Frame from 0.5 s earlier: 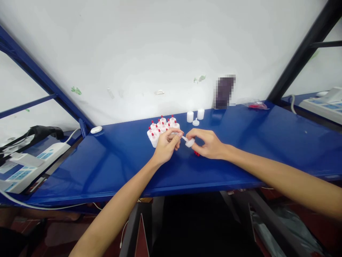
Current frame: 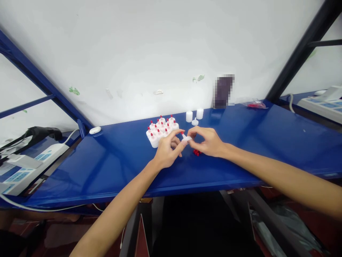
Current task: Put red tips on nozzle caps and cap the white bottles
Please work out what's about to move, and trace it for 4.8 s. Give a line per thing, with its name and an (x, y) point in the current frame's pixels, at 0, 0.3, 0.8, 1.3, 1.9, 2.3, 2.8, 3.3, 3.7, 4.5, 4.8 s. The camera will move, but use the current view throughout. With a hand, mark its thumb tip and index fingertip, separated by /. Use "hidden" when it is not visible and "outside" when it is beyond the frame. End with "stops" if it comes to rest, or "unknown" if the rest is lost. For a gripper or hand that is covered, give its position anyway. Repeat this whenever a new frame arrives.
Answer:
white nozzle cap: (186, 139) (186, 142) (181, 144) (177, 144) (174, 140) (171, 138) hidden hidden hidden hidden hidden
white nozzle cap: (195, 122) (195, 122) (195, 122) (194, 123) (193, 125) (193, 126) (192, 126) (192, 126) (188, 131) stops
left hand: (187, 141)/(185, 133) (190, 144)/(187, 137) (183, 143)/(181, 143) (179, 143)/(175, 147) (175, 140)/(175, 138) (178, 138)/(169, 134) (176, 137)/(170, 129) (178, 137)/(175, 131) (191, 151)/(193, 151) (191, 153)/(193, 151) (190, 153)/(190, 152)
right hand: (189, 141)/(189, 140) (189, 144)/(188, 142) (193, 132)/(192, 134) (194, 129)/(192, 121) (193, 130)/(190, 124) (193, 132)/(189, 125) (192, 132)/(189, 125) (192, 133)/(189, 125) (191, 137)/(184, 132) stops

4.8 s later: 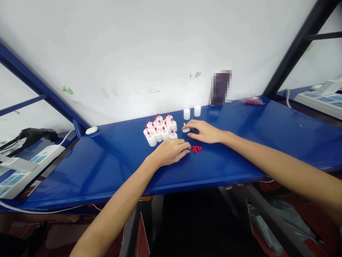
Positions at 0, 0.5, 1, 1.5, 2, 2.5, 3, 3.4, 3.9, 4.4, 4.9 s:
white nozzle cap: (186, 130) (189, 133) (187, 138) (184, 140) (175, 144) (169, 140) (170, 135) hidden hidden hidden hidden
white nozzle cap: hidden hidden hidden hidden hidden hidden hidden hidden hidden (190, 117) (188, 127)
left hand: (188, 151)/(188, 150) (180, 131)/(177, 133) (180, 131)/(178, 132) (185, 144)/(184, 135) (178, 143)/(172, 145) (173, 137)/(168, 142) (173, 137)/(168, 130) (171, 129)/(169, 130) (171, 130)/(168, 130) (188, 148)/(186, 151) (190, 153)/(195, 152)
right hand: (189, 134)/(182, 131) (191, 134)/(186, 136) (189, 138)/(184, 139) (186, 142)/(183, 139) (189, 133)/(187, 130) (191, 128)/(188, 126) (191, 128)/(190, 129) (193, 120)/(193, 122) (187, 116)/(184, 108) (194, 121)/(187, 116) (194, 131)/(185, 126)

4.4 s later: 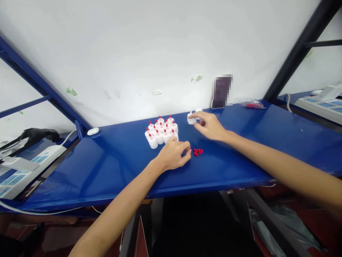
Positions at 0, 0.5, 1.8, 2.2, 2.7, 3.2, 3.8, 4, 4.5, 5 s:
white nozzle cap: (191, 120) (190, 130) (191, 135) (190, 135) (190, 135) (186, 124) (189, 125) (192, 136) (187, 138) (185, 137)
left hand: (190, 150)/(187, 154) (192, 155)/(196, 154) (189, 142)/(186, 144) (185, 139)/(184, 141) (184, 138)/(182, 141) (185, 139)/(183, 142) (185, 135)/(181, 138) (183, 134)/(180, 137) (182, 133)/(181, 137) (188, 138)/(184, 136)
right hand: (196, 124)/(188, 119) (195, 134)/(187, 129) (192, 135)/(185, 135) (192, 135)/(185, 136) (191, 136)/(185, 136) (186, 124)/(183, 124) (190, 126)/(188, 123) (194, 136)/(191, 136) (187, 138)/(186, 137) (184, 139)/(182, 135)

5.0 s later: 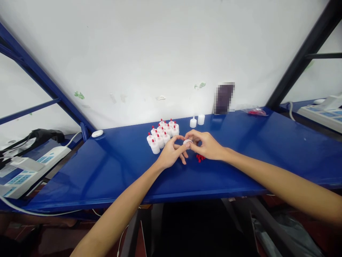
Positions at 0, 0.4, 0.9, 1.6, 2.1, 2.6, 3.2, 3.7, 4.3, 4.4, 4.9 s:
white nozzle cap: (188, 143) (184, 146) (180, 145) (179, 148) (183, 151) (176, 143) stops
white nozzle cap: (193, 121) (193, 121) (193, 121) (192, 125) (192, 129) (194, 131) (195, 129) (190, 138) (187, 143) (186, 145) (183, 151)
left hand: (191, 144)/(187, 141) (185, 142)/(187, 146) (181, 142)/(180, 149) (182, 144)/(177, 151) (187, 150)/(180, 148) (178, 146)/(177, 140) (195, 157)/(199, 155) (180, 135)/(178, 138) (188, 145)/(184, 140) (189, 147)/(182, 143) (183, 150)/(178, 155)
right hand: (186, 144)/(185, 141) (189, 144)/(184, 141) (194, 130)/(191, 119) (196, 129)/(189, 125) (196, 130)/(189, 128) (195, 132)/(192, 130) (197, 131)/(193, 128) (191, 139)/(188, 137) (187, 142)/(186, 141) (187, 144)/(186, 143) (196, 131)/(199, 138)

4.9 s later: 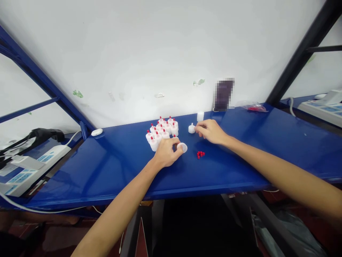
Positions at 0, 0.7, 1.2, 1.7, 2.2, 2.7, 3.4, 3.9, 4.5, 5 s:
white nozzle cap: (182, 148) (182, 153) (182, 152) (183, 150) (175, 139) hidden hidden hidden hidden hidden
white nozzle cap: (191, 128) (191, 128) (191, 128) (192, 126) (196, 122) (195, 125) (193, 128) (189, 140) (187, 139) (182, 148)
left hand: (182, 146)/(177, 152) (182, 153)/(174, 154) (182, 152)/(175, 152) (183, 151)/(187, 147) (175, 141)/(178, 130) (176, 142)/(177, 135) (196, 159)/(197, 159) (182, 133)/(179, 134) (189, 143)/(186, 135) (185, 146)/(178, 150)
right hand: (195, 128)/(198, 135) (196, 129)/(194, 124) (195, 131)/(189, 127) (194, 127)/(189, 126) (195, 125)/(195, 122) (198, 124)/(195, 125) (195, 131)/(191, 128) (189, 141)/(187, 138) (188, 142)/(187, 139) (190, 136)/(189, 135)

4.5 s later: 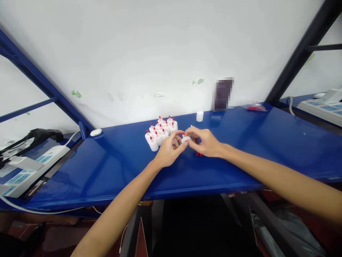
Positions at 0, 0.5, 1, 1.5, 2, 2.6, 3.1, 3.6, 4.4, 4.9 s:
white nozzle cap: (186, 139) (181, 148) (176, 143) (174, 135) hidden hidden hidden hidden hidden hidden
left hand: (188, 143)/(186, 135) (184, 146)/(178, 150) (178, 141)/(175, 144) (173, 137)/(178, 130) (175, 141)/(177, 132) (184, 148)/(183, 151) (186, 152)/(179, 156) (189, 156)/(187, 156) (196, 156)/(194, 155) (189, 146)/(186, 149)
right hand: (187, 142)/(186, 139) (189, 135)/(188, 135) (195, 131)/(194, 133) (194, 133)/(192, 135) (195, 133)/(192, 134) (195, 131)/(190, 129) (192, 138)/(184, 134) stops

